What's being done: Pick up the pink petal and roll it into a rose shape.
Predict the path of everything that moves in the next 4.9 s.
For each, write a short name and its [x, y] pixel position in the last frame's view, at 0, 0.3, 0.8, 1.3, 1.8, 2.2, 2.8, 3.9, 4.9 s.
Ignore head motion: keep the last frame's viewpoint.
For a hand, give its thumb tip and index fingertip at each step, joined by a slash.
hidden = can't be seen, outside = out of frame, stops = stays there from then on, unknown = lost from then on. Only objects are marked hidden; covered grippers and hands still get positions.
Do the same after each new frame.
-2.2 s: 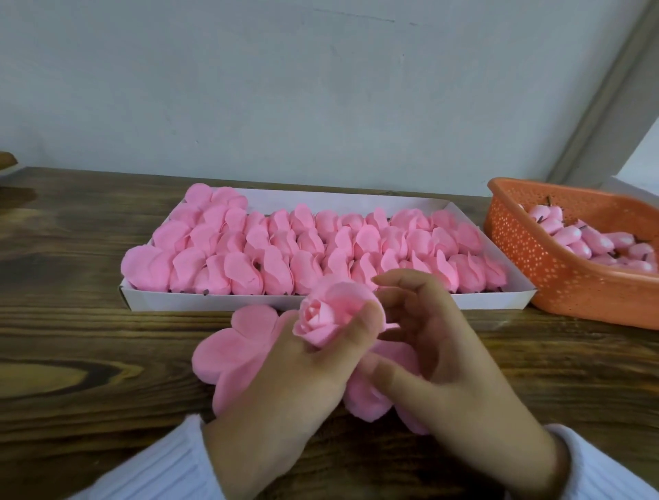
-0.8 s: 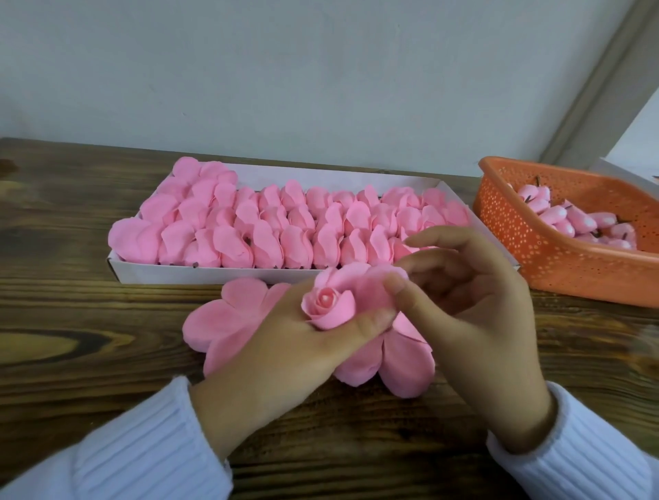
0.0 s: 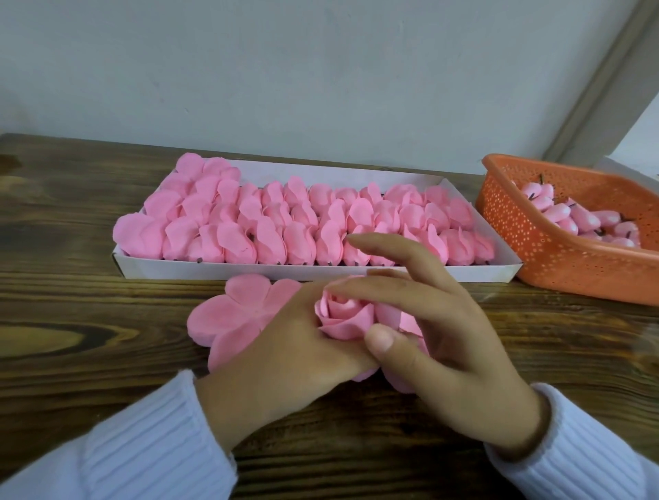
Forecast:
pink foam rose: [347, 311] [327, 283] [316, 273] [309, 281] [324, 289] [318, 291] [338, 309] [328, 304] [240, 253]
pink five-lobed petal sheet: [245, 318] [245, 318] [245, 318] [245, 318] [245, 318] [245, 318] [245, 318] [245, 318] [273, 330]
right hand: [362, 315]/[334, 272] [398, 270]/[373, 283] [344, 318]/[337, 338] [338, 319]/[324, 285] [348, 304]/[312, 298] [347, 315]/[311, 310] [348, 301]/[323, 325] [356, 314]/[317, 298] [285, 337]/[291, 348]

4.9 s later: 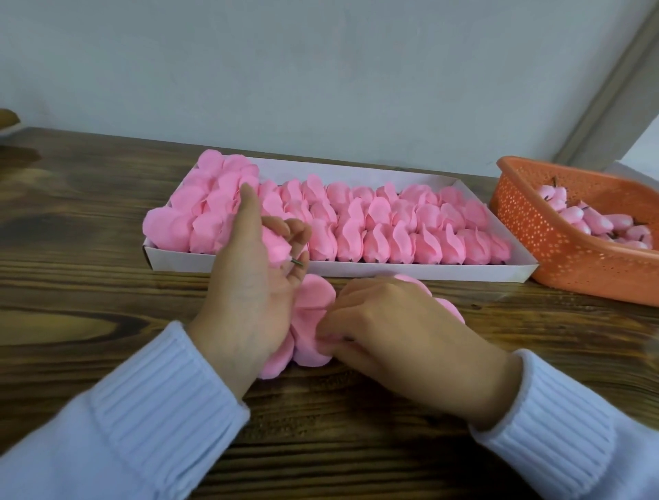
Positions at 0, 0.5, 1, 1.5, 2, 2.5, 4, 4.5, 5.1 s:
pink foam rose: [273, 246] [278, 250] [282, 251] [281, 249] [318, 263] [330, 272] [347, 277] [344, 280] [354, 282]
pink five-lobed petal sheet: [305, 322] [308, 322] [310, 323] [317, 308] [370, 295] [390, 294] [394, 310] [397, 308] [395, 322]
left hand: [246, 184]/[280, 231] [251, 187]/[284, 236] [257, 189]/[287, 239] [258, 183]/[288, 233] [335, 199]/[347, 269] [356, 219]/[386, 273] [384, 245]/[421, 221] [395, 249]/[408, 224] [396, 267]/[367, 189]
right hand: [316, 329]/[319, 340] [335, 331]/[323, 344] [349, 329]/[326, 340] [353, 280]/[350, 286] [399, 252]/[406, 224] [420, 245]/[423, 252] [386, 296]/[379, 286] [389, 287]/[388, 292] [366, 311]/[355, 266]

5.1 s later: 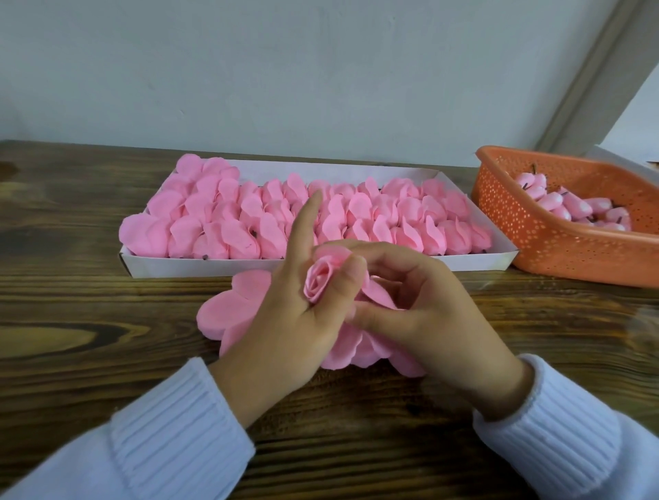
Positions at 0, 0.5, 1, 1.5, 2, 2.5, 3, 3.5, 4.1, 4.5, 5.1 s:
pink foam rose: [323, 277] [343, 305] [334, 285] [327, 276] [338, 288] [325, 274] [325, 263] [337, 287] [316, 263] [328, 272] [317, 264]
pink five-lobed petal sheet: [362, 314] [375, 366] [361, 342] [359, 323] [364, 333] [359, 322] [362, 335] [383, 357] [363, 308] [375, 290] [363, 294]
left hand: [361, 260]/[333, 184] [404, 370]/[401, 247] [405, 293]/[408, 258] [378, 281]/[386, 237] [414, 302]/[407, 284] [396, 284]/[390, 299] [359, 259]/[381, 276] [402, 309]/[422, 279] [384, 256]/[390, 214] [393, 268]/[401, 225] [384, 257]/[382, 265]
right hand: [338, 306]/[326, 262] [352, 330]/[324, 309] [349, 301]/[320, 282] [367, 262]/[361, 261] [375, 263]/[385, 239] [391, 243]/[387, 222] [341, 302]/[355, 268] [351, 315]/[326, 269] [366, 281]/[371, 249] [382, 251]/[390, 253] [408, 277]/[395, 244]

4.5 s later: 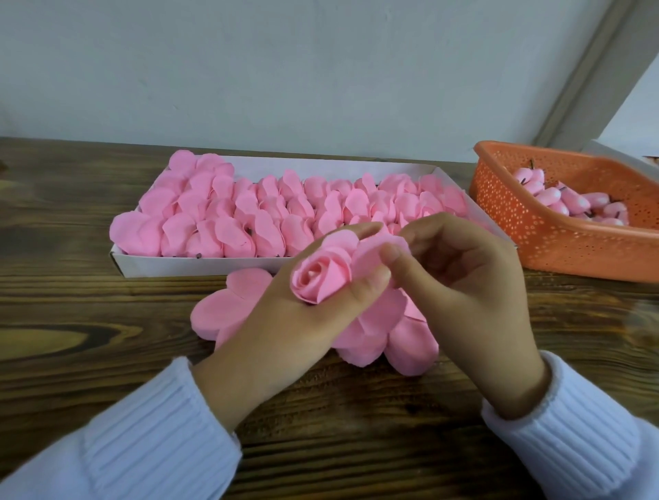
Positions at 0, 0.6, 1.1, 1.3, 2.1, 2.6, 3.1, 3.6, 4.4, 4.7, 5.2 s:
pink foam rose: [323, 271] [313, 262] [322, 268] [323, 269] [337, 283] [312, 260] [339, 286] [326, 272] [337, 275] [318, 262] [312, 259]
pink five-lobed petal sheet: [373, 289] [360, 293] [355, 332] [354, 335] [386, 350] [372, 286] [387, 298] [377, 309] [388, 328] [377, 297] [372, 267]
left hand: [391, 266]/[398, 222] [381, 255]/[380, 264] [388, 278]/[386, 291] [395, 272]/[399, 281] [405, 305]/[420, 271] [371, 260]/[381, 215] [408, 302]/[426, 270] [414, 285]/[393, 304] [406, 318]/[403, 280] [393, 261]/[406, 270] [368, 248]/[381, 229]
right hand: [380, 248]/[388, 251] [405, 275]/[392, 242] [350, 294]/[362, 260] [348, 301]/[360, 259] [355, 305]/[323, 266] [373, 258]/[391, 225] [376, 257]/[406, 222] [388, 246]/[404, 225] [355, 293]/[322, 267] [350, 283]/[336, 259] [377, 254]/[383, 260]

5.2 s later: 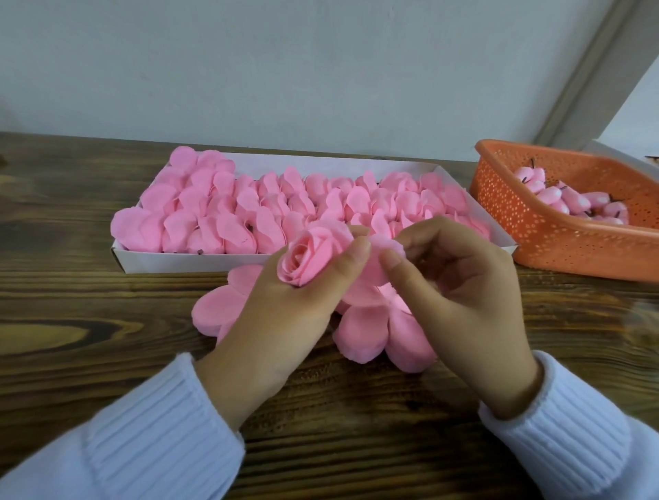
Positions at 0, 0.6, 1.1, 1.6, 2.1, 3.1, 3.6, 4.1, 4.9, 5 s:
pink foam rose: [315, 255] [338, 269] [352, 289] [349, 279] [315, 251] [320, 261] [310, 258] [322, 266] stops
left hand: [372, 244]/[384, 226] [400, 288]/[393, 295] [382, 337]/[371, 302] [417, 317]/[389, 274] [388, 262]/[378, 270] [389, 270]/[389, 274] [383, 255]/[384, 272] [394, 276]/[390, 276] [382, 263]/[380, 268] [386, 270]/[387, 285]
right hand: [380, 251]/[386, 256] [378, 249]/[385, 252] [373, 275]/[349, 247] [395, 248]/[376, 229] [343, 284]/[350, 317] [353, 275]/[308, 289] [351, 284]/[308, 256] [348, 289]/[312, 279] [341, 287]/[306, 268] [348, 282]/[307, 276]

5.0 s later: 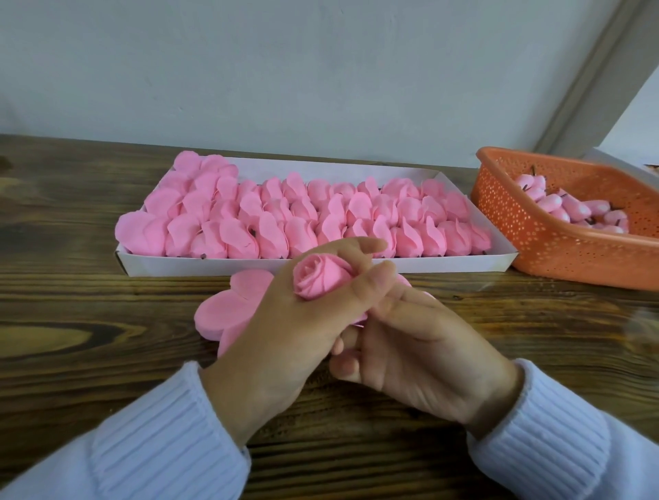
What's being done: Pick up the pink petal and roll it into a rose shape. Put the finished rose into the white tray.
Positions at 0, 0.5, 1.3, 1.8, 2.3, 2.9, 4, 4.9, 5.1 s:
pink foam rose: [323, 276] [325, 275] [373, 258] [305, 160] [234, 120] [238, 164] [242, 177] [241, 169] [241, 169]
left hand: [389, 278]/[389, 292] [399, 272]/[388, 280] [386, 269]/[409, 249] [314, 135]/[330, 169] [244, 117]/[238, 76] [242, 160]/[244, 160] [253, 160]/[238, 169] [355, 283]/[350, 276] [354, 287]/[352, 278]
right hand: [350, 289]/[309, 282] [352, 285]/[321, 315] [377, 253]/[357, 297] [382, 250]/[331, 278] [367, 264]/[321, 289] [348, 283]/[301, 297] [347, 285]/[308, 304] [417, 246]/[386, 246] [509, 164]/[499, 159]

